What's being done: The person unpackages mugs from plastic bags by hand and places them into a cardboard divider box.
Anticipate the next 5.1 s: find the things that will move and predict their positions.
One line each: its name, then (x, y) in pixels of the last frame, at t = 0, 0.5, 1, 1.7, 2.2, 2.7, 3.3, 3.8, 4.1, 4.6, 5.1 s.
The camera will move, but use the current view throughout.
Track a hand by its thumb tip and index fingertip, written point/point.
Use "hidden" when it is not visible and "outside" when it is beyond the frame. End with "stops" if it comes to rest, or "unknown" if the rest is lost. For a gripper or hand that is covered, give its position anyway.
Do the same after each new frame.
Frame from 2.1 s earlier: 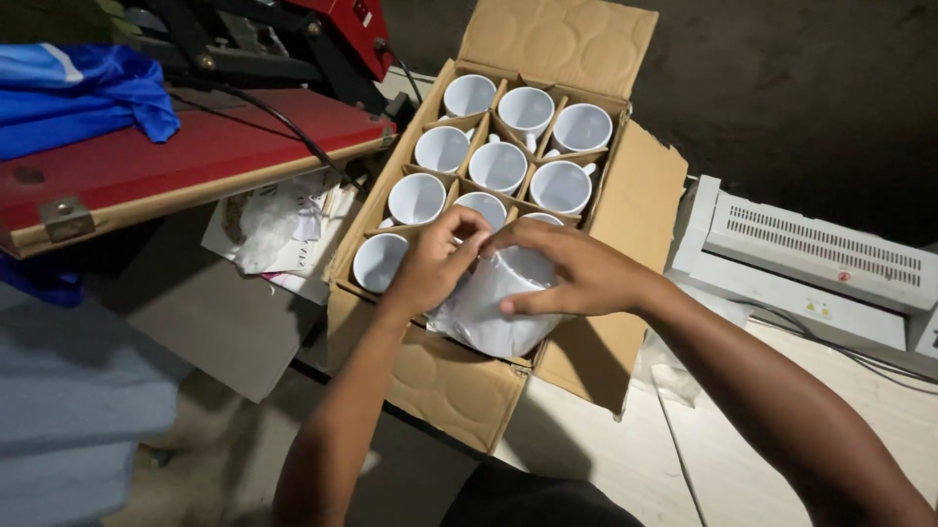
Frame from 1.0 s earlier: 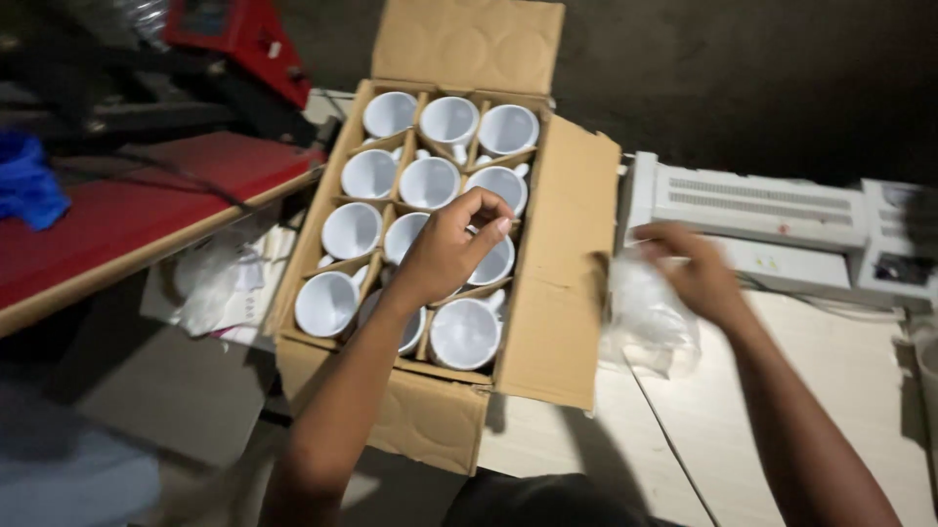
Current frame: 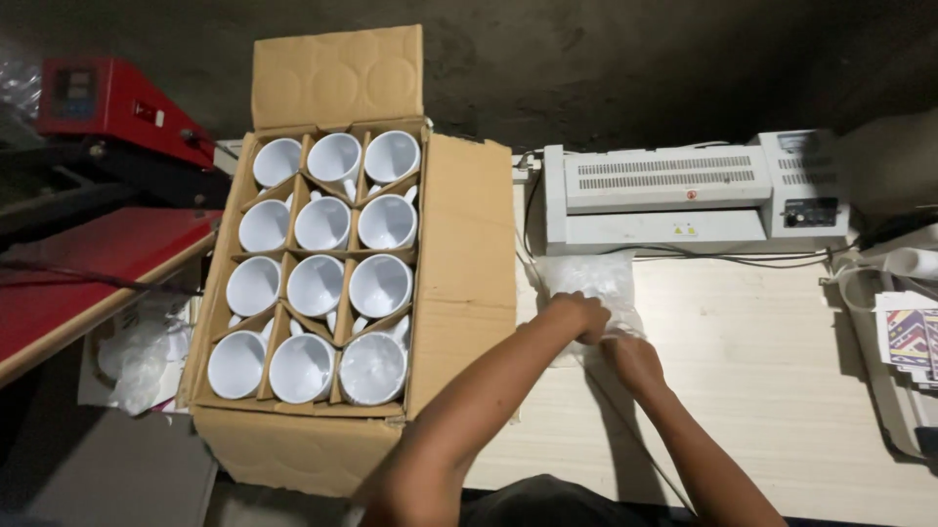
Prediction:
clear plastic bag: (594, 291) (654, 287) (504, 218) (430, 192) (429, 199) (440, 214) (427, 217) (432, 214) (434, 214) (436, 230) (426, 237)
left hand: (585, 334)/(596, 325) (655, 300)/(652, 267) (457, 220)/(457, 213) (445, 219)/(437, 205) (370, 194)/(380, 170) (392, 191)/(416, 185) (371, 191)/(399, 168) (374, 184)/(421, 176) (373, 183)/(405, 195) (375, 182)/(420, 182) (374, 176)/(411, 189)
right hand: (610, 342)/(609, 341) (675, 289)/(672, 287) (617, 188)/(602, 190) (486, 196)/(503, 166) (520, 195)/(509, 165) (557, 131)/(515, 150) (517, 184)/(500, 170) (530, 145)/(504, 157) (534, 142)/(506, 153) (505, 204)/(494, 203) (512, 192)/(492, 206)

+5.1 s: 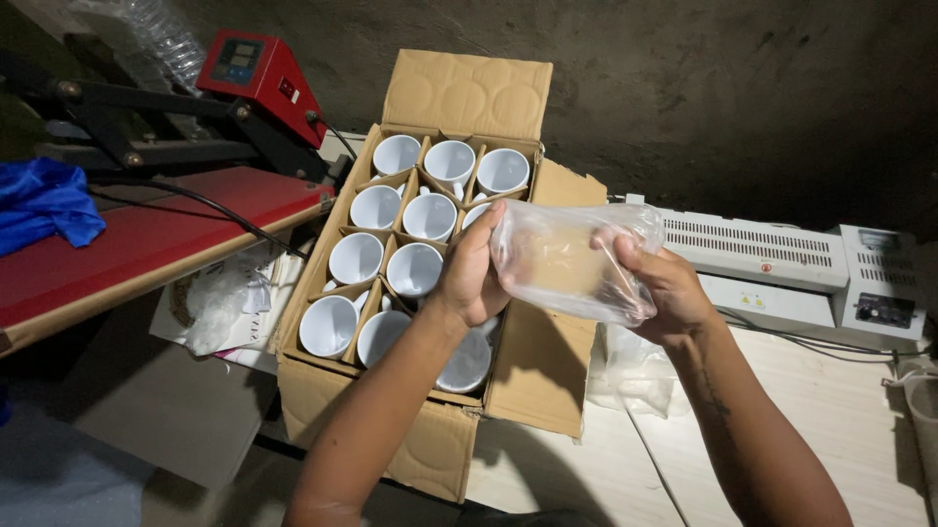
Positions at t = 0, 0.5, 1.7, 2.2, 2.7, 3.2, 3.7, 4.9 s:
white mug: (477, 288) (477, 288) (477, 288) (477, 288) (449, 296) (460, 282) (457, 284) (577, 227)
clear plastic bag: (576, 259) (566, 243) (550, 211) (505, 213) (444, 230) (447, 230) (454, 206) (576, 221)
left hand: (499, 198)/(529, 217) (497, 219)/(505, 216) (493, 226)/(503, 195) (443, 231)/(453, 191) (396, 235)/(408, 209) (394, 240)/(410, 203) (400, 241)/(407, 194) (574, 307)/(612, 283)
right hand: (626, 239)/(600, 248) (606, 275)/(604, 251) (578, 269)/(608, 193) (545, 253)/(562, 201) (466, 308)/(478, 302) (457, 319)/(472, 306) (478, 295)/(478, 277) (607, 234)/(593, 239)

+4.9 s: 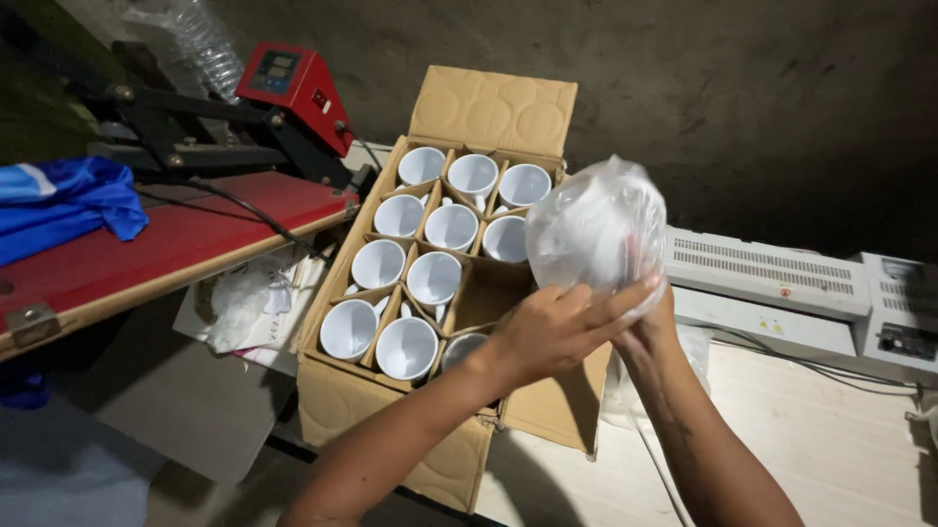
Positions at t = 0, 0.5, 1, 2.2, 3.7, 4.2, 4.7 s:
white mug: (601, 239) (618, 226) (564, 240) (535, 233) (565, 260) (534, 242) (505, 232)
clear plastic bag: (596, 234) (616, 248) (568, 253) (560, 206) (575, 242) (527, 252) (502, 232)
left hand: (596, 318)/(634, 294) (570, 328)/(579, 313) (516, 211)/(553, 208) (481, 224)/(534, 211) (515, 231)/(572, 240) (488, 223)/(535, 221) (476, 241)/(471, 192)
right hand: (627, 248)/(611, 253) (673, 243)/(638, 224) (617, 225)/(608, 208) (615, 284)/(626, 166) (597, 184)/(592, 172) (524, 295)/(552, 253) (518, 255)/(529, 183)

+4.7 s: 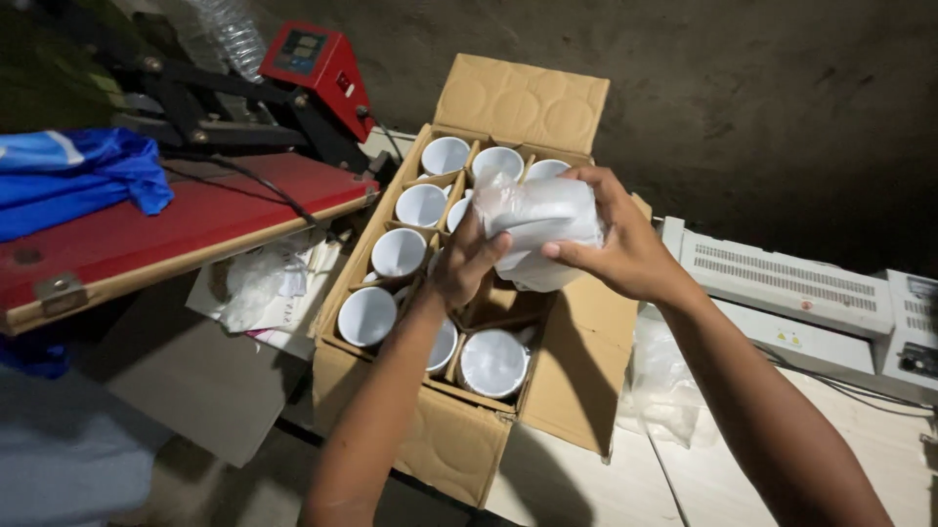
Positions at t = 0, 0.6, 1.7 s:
white mug: (539, 231) (508, 290) (538, 315)
clear plastic bag: (536, 231) (505, 291) (538, 315)
left hand: (504, 237)/(499, 187) (467, 223)/(497, 230) (696, 439)/(704, 399)
right hand: (547, 255)/(562, 181) (516, 321)/(492, 263) (666, 437)/(656, 419)

